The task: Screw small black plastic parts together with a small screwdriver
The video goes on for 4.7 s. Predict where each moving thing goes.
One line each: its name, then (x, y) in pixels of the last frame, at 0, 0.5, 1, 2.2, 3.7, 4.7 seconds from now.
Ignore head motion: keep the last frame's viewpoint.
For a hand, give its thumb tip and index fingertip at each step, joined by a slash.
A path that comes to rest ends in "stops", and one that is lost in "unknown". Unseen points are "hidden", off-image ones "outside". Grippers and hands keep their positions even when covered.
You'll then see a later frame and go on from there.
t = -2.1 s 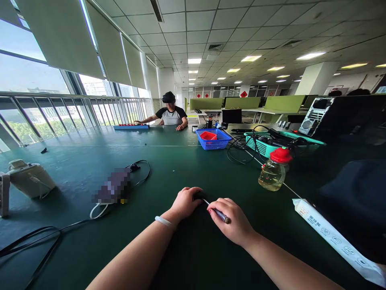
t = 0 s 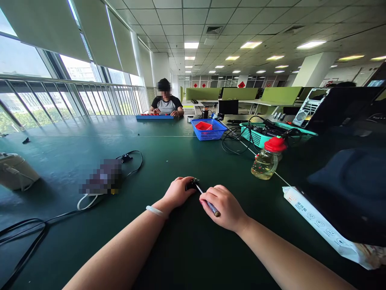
small screwdriver: (209, 202) (211, 202) (212, 200) (216, 194) (220, 190) (219, 192)
black plastic housing: (192, 184) (192, 185) (193, 185) (196, 187) (194, 189) (196, 191)
left hand: (193, 190)/(195, 180) (193, 190)/(196, 181) (193, 190)/(196, 181) (194, 191)/(198, 184) (197, 197)/(200, 179) (199, 199)/(202, 187)
right hand: (203, 200)/(201, 204) (204, 198)/(202, 203) (206, 196)/(203, 200) (209, 188)/(206, 191) (215, 184)/(212, 192) (213, 183)/(215, 194)

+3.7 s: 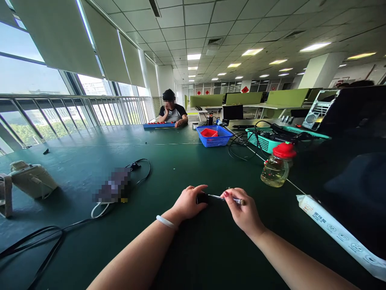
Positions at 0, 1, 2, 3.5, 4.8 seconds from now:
small screwdriver: (229, 199) (228, 201) (224, 196) (221, 199) (222, 199)
left hand: (205, 206)/(208, 186) (207, 208)/(211, 195) stops
right hand: (224, 192)/(222, 200) (222, 192)/(224, 203) (227, 191)/(221, 181) (226, 197)/(216, 190) (226, 197)/(217, 192)

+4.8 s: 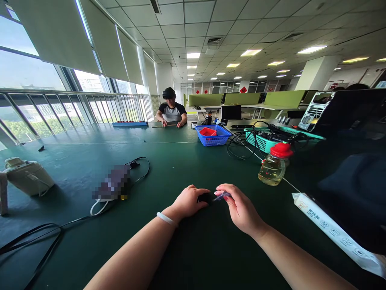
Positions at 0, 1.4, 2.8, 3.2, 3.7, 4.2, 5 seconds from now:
small screwdriver: (221, 196) (216, 201) (238, 183) (248, 181) (244, 180) (230, 184) (239, 186)
black plastic housing: (204, 197) (203, 197) (204, 191) (205, 197) (204, 196) (206, 198) (187, 216)
small black insert: hidden (229, 188) (229, 188) (227, 188) (220, 190) (212, 194) hidden
left hand: (207, 205)/(210, 191) (207, 207)/(209, 191) (205, 195)/(208, 183) (194, 190)/(199, 187) (206, 200)/(209, 191) (211, 205)/(212, 190) (191, 219)/(192, 215)
right hand: (225, 194)/(216, 190) (219, 200)/(209, 194) (244, 183)/(245, 173) (256, 176)/(260, 169) (248, 176)/(251, 168) (236, 180)/(236, 172) (242, 175)/(244, 173)

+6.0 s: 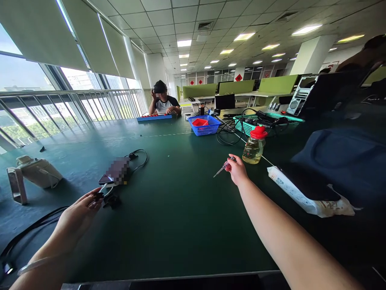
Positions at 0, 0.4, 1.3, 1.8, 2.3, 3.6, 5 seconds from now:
small screwdriver: (224, 166) (225, 166) (224, 168) (224, 168) (223, 168) (223, 169) (209, 170)
black plastic housing: (98, 196) (107, 193) (115, 199) (120, 198) (120, 198) (123, 200) (197, 177)
left hand: (97, 199)/(101, 188) (108, 191)/(107, 189) (115, 197)/(118, 192) (117, 194)/(116, 189) (121, 199)/(117, 192) (120, 200)/(126, 194) (201, 184)/(201, 167)
right hand: (226, 157)/(229, 155) (226, 157)/(229, 155) (225, 158)/(228, 155) (224, 158)/(227, 155) (224, 158)/(226, 155) (223, 159)/(226, 155) (207, 168)/(208, 166)

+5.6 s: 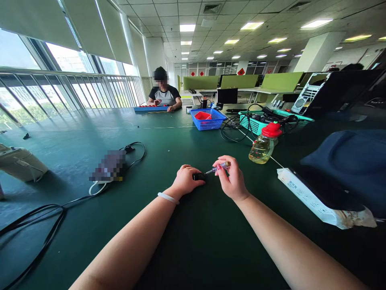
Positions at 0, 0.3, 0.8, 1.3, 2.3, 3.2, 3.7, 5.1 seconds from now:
small screwdriver: (218, 168) (218, 166) (216, 161) (217, 161) (215, 159) (215, 162) (215, 161) (212, 159)
right hand: (218, 166)/(218, 159) (218, 163)/(220, 159) (216, 153)/(219, 154) (224, 147)/(223, 150) (221, 146)/(217, 145) (221, 148)/(218, 148) (222, 148)/(219, 147) (213, 149)/(216, 143)

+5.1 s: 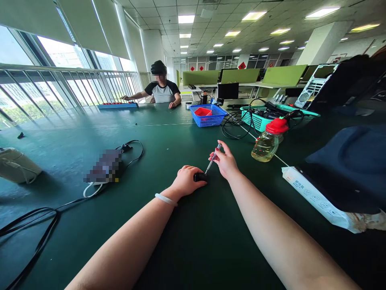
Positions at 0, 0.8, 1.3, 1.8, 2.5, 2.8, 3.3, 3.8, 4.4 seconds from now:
black plastic housing: (200, 176) (200, 177) (200, 176) (200, 176) (193, 170) stops
left hand: (205, 183)/(203, 175) (205, 183)/(203, 174) (205, 183)/(203, 174) (205, 183)/(203, 174) (196, 174)/(195, 167) stops
right hand: (214, 148)/(217, 141) (213, 149)/(216, 140) (214, 150)/(217, 142) (214, 149)/(218, 141) (211, 150)/(217, 143) (212, 150)/(212, 147) (218, 145)/(220, 158) (221, 144)/(220, 157) (211, 149)/(212, 162)

